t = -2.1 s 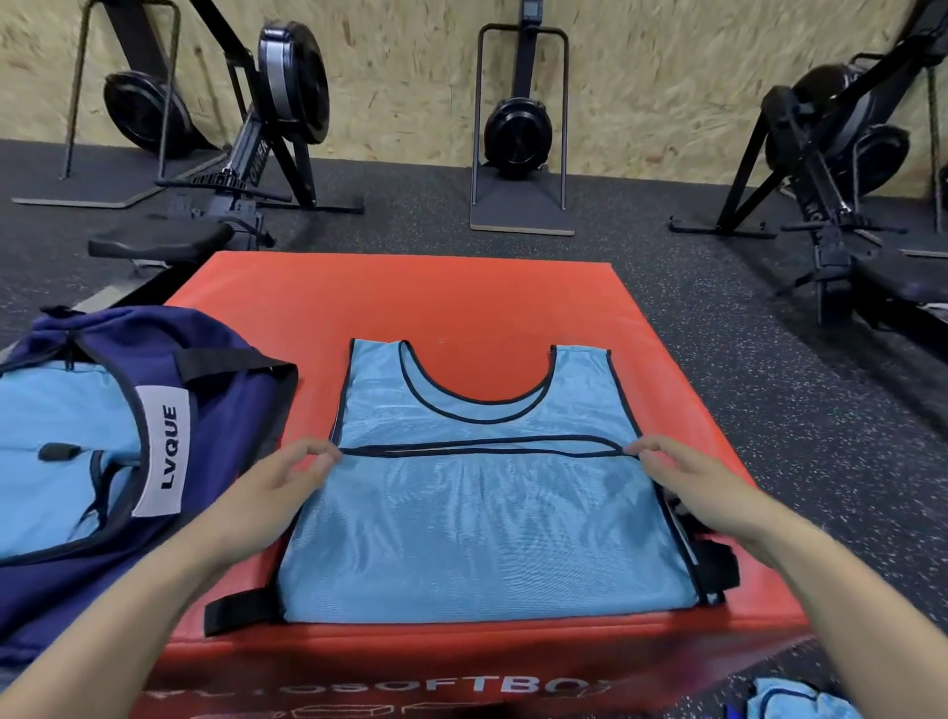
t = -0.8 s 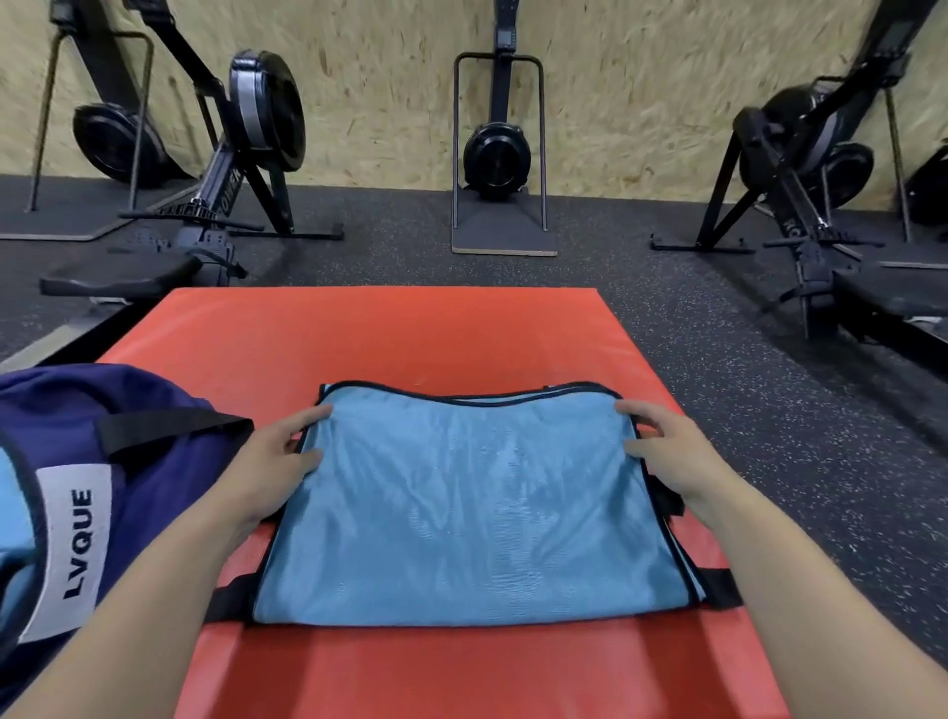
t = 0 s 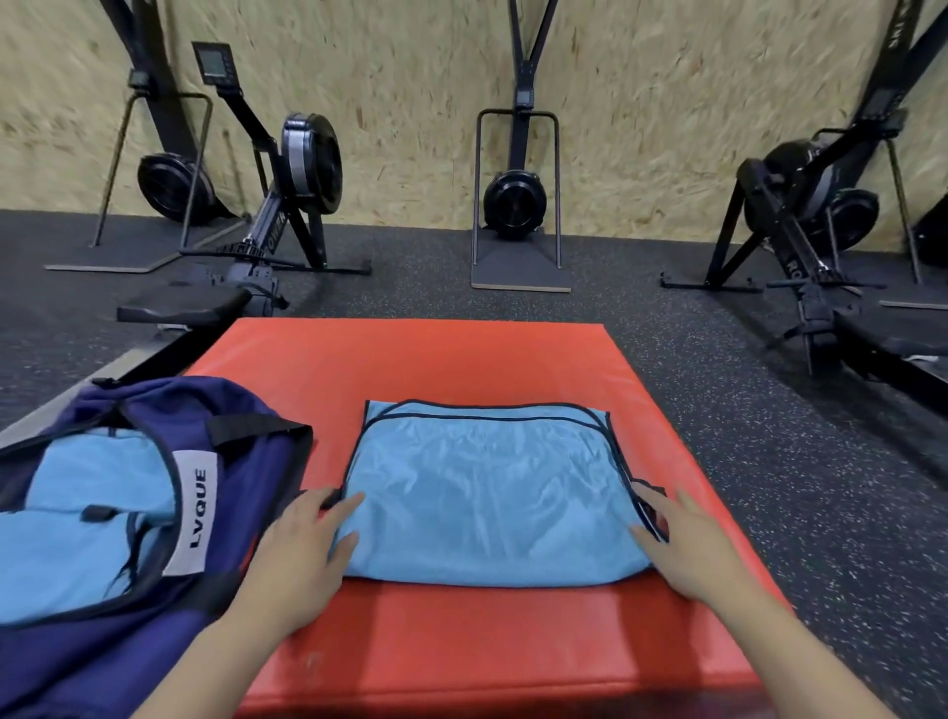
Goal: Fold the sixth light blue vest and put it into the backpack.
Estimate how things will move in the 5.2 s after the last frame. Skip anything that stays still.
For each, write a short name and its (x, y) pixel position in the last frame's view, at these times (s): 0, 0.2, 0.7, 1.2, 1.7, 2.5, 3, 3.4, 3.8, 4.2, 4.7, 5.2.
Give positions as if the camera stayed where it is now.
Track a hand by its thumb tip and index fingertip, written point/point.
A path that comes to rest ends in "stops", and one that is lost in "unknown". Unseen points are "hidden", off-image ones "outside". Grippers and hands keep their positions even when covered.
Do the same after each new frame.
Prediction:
light blue vest with black trim: (492, 497) (491, 497) (494, 536) (491, 534) (491, 534) (490, 537) (528, 535) (549, 541) (536, 527) (517, 486) (510, 464) (506, 510)
left hand: (354, 535)/(354, 507) (349, 568)/(358, 542) (345, 619)/(346, 584) (458, 543)/(449, 497) (423, 496)/(406, 467) (400, 484)/(379, 448) (383, 511)/(360, 491) (413, 583)/(409, 575) (397, 524)/(382, 515) (409, 422)/(399, 408) (484, 503)/(474, 471) (424, 637)/(444, 589)
right hand: (631, 529)/(634, 483) (634, 569)/(627, 536) (646, 620)/(660, 605) (469, 533)/(465, 486) (525, 477)/(534, 446) (593, 456)/(596, 436) (647, 482)/(650, 468) (681, 533)/(684, 496) (669, 551)/(663, 508) (650, 528)/(637, 494) (633, 538)/(632, 502) (648, 637)/(630, 579)

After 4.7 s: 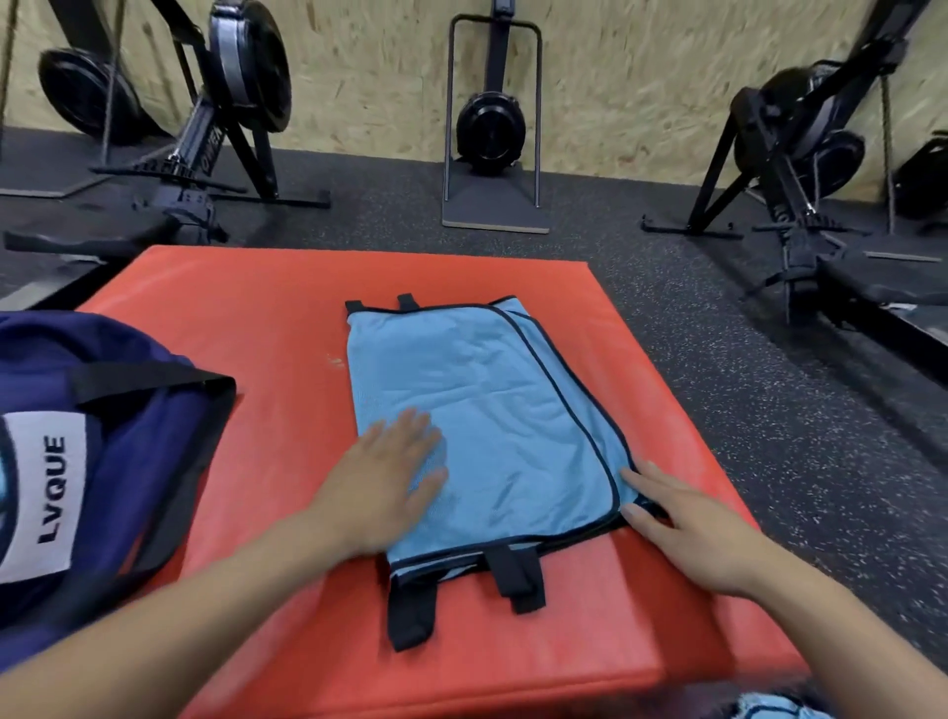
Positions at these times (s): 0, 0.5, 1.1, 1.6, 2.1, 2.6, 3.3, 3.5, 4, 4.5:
light blue vest with black trim: (477, 424) (471, 486) (463, 519) (456, 515) (436, 556) (453, 715) (448, 550) (441, 552) stops
left hand: (445, 472)/(434, 431) (360, 652)/(393, 578) outside/(254, 689) outside/(289, 670) outside outside/(115, 659) (302, 554)/(310, 491) (321, 530)/(325, 497) (359, 531)/(351, 465) (358, 528)/(351, 455)
right hand: (620, 507)/(618, 465) (638, 626)/(616, 556) (730, 705)/(672, 660) (689, 667)/(617, 657) (651, 641)/(605, 663) (727, 605)/(687, 601) (572, 502)/(554, 467) (556, 488)/(555, 447) (432, 489)/(431, 441) (480, 508)/(484, 451)

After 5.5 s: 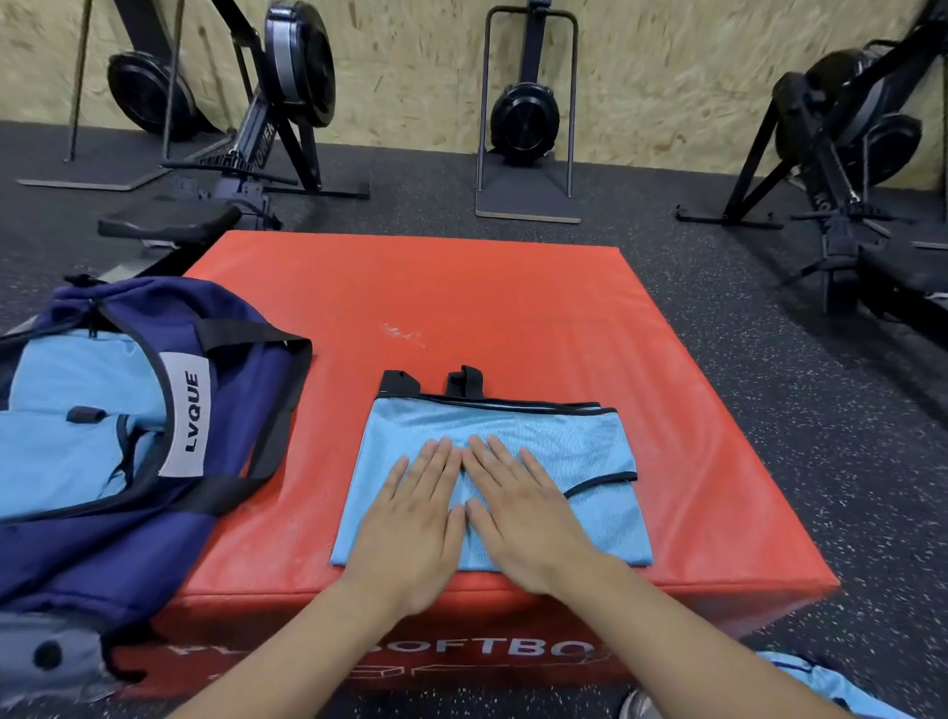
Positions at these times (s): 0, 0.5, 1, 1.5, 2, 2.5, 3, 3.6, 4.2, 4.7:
light blue vest with black trim: (492, 477) (492, 477) (483, 462) (518, 436) (497, 446) (500, 454) (502, 455) (497, 468) (491, 487) (472, 474)
left hand: (458, 505)/(450, 459) (399, 481)/(383, 433) (427, 490)/(422, 449) (469, 502)/(484, 462) (421, 466)/(423, 442) (406, 542)/(433, 500) (399, 582)/(422, 554) (407, 556)/(439, 543) (426, 483)/(422, 433) (415, 465)/(422, 426)
right hand: (472, 499)/(465, 445) (577, 452)/(578, 407) (496, 431)/(479, 403) (544, 412)/(551, 386) (567, 461)/(556, 439) (624, 524)/(592, 485) (664, 548)/(594, 532) (611, 548)/(584, 539) (548, 457)/(525, 416) (500, 411)/(498, 378)

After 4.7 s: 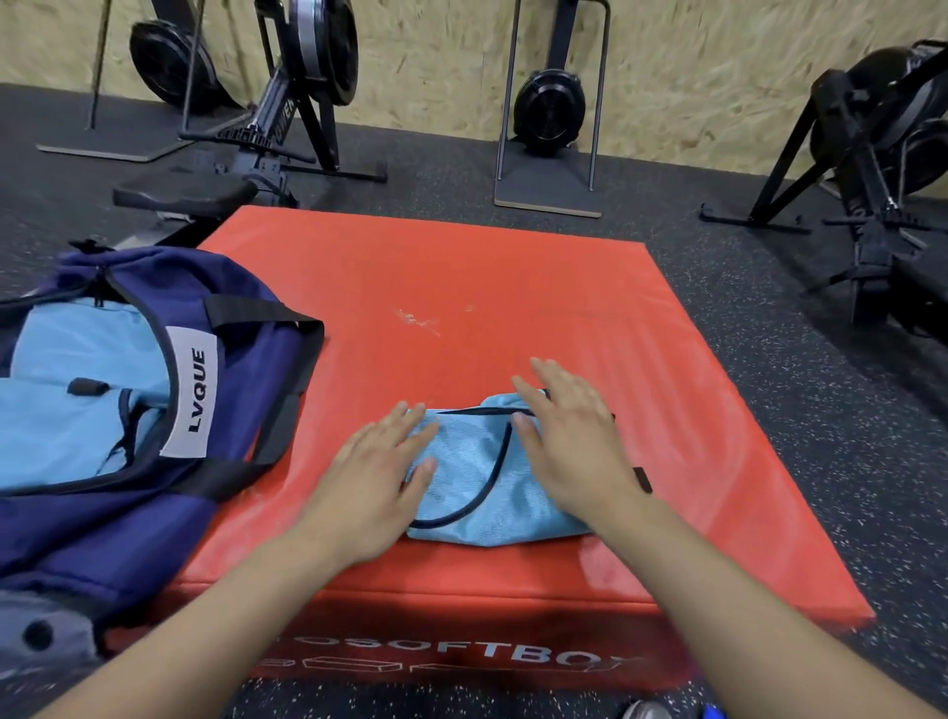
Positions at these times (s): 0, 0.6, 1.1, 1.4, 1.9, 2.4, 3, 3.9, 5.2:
light blue vest with black trim: (489, 474) (491, 472) (491, 472) (491, 472) (491, 472) (511, 462) (501, 483) (482, 515) (497, 521)
left hand: (428, 461)/(435, 418) (358, 484)/(365, 443) (336, 489)/(346, 446) (331, 493)/(344, 450) (358, 492)/(371, 450) (428, 456)/(452, 418) (394, 530)/(410, 469) (394, 665)/(424, 631) (440, 526)/(462, 510)
right hand: (520, 409)/(518, 373) (462, 439)/(478, 393) (413, 443)/(430, 395) (406, 434)/(429, 382) (489, 428)/(505, 382) (518, 481)/(516, 427) (561, 591)/(526, 551) (584, 616)/(532, 591) (556, 511)/(546, 491)

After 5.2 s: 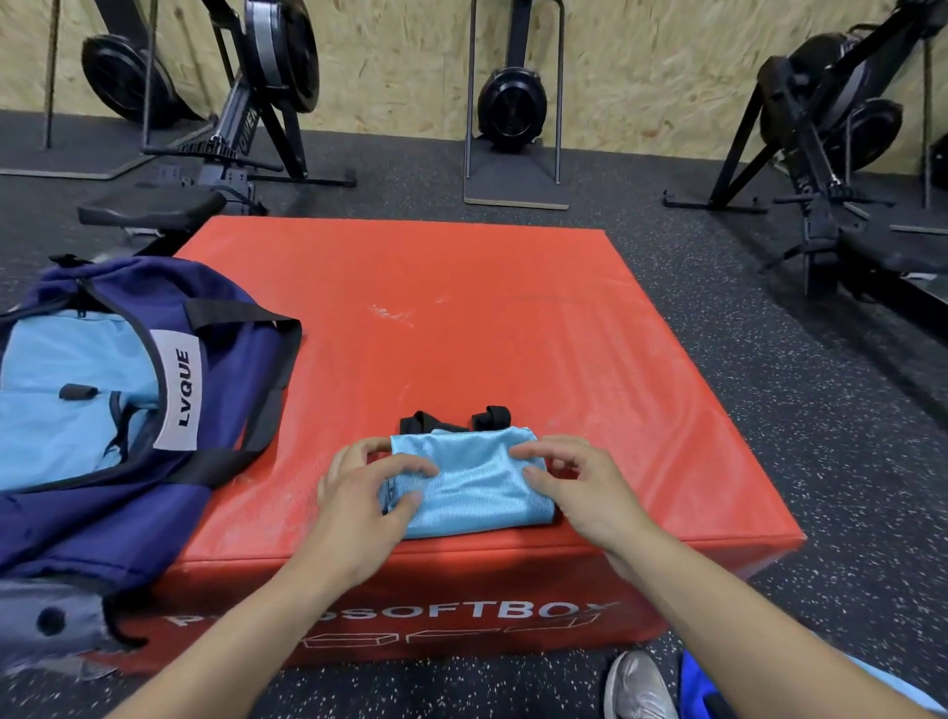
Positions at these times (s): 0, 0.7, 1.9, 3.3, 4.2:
light blue vest with black trim: (468, 479) (468, 480) outside (49, 348) (61, 351)
left hand: (420, 493)/(438, 475) (416, 491)/(436, 477) outside (43, 356)/(41, 337) (67, 357)/(70, 322)
right hand: (524, 470)/(513, 452) (521, 488)/(508, 464) (170, 498)/(156, 440) (138, 351)/(121, 313) (87, 353)/(125, 321)

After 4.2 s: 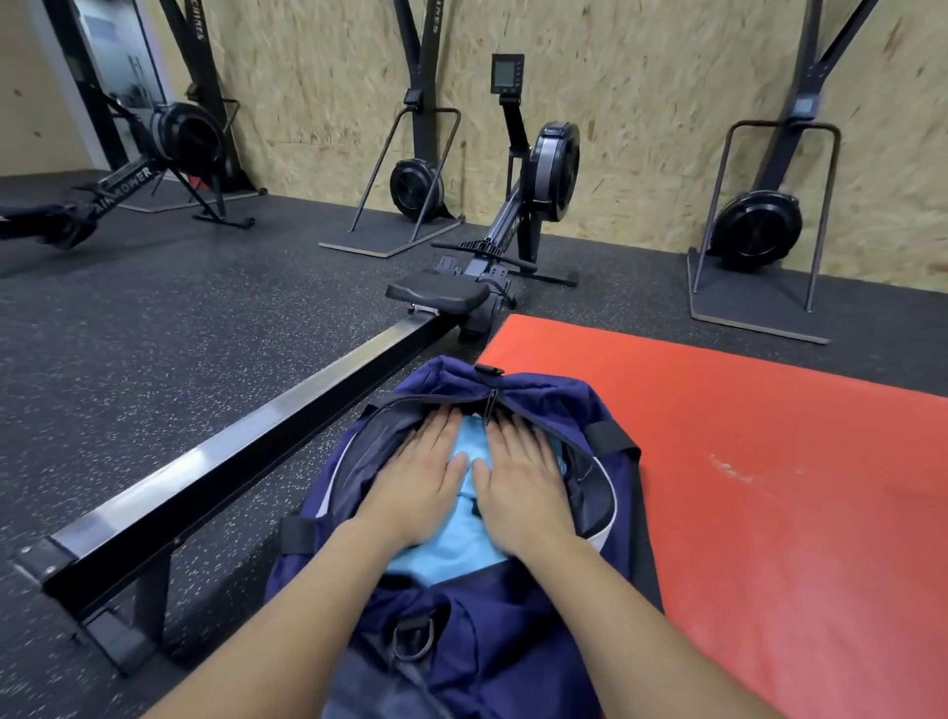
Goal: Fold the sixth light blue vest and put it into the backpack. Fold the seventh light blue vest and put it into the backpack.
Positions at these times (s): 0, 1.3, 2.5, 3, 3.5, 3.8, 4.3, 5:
light blue vest with black trim: (471, 457) outside hidden hidden hidden hidden hidden hidden
left hand: (458, 456)/(450, 413) outside unknown
right hand: (483, 460)/(495, 424) outside unknown

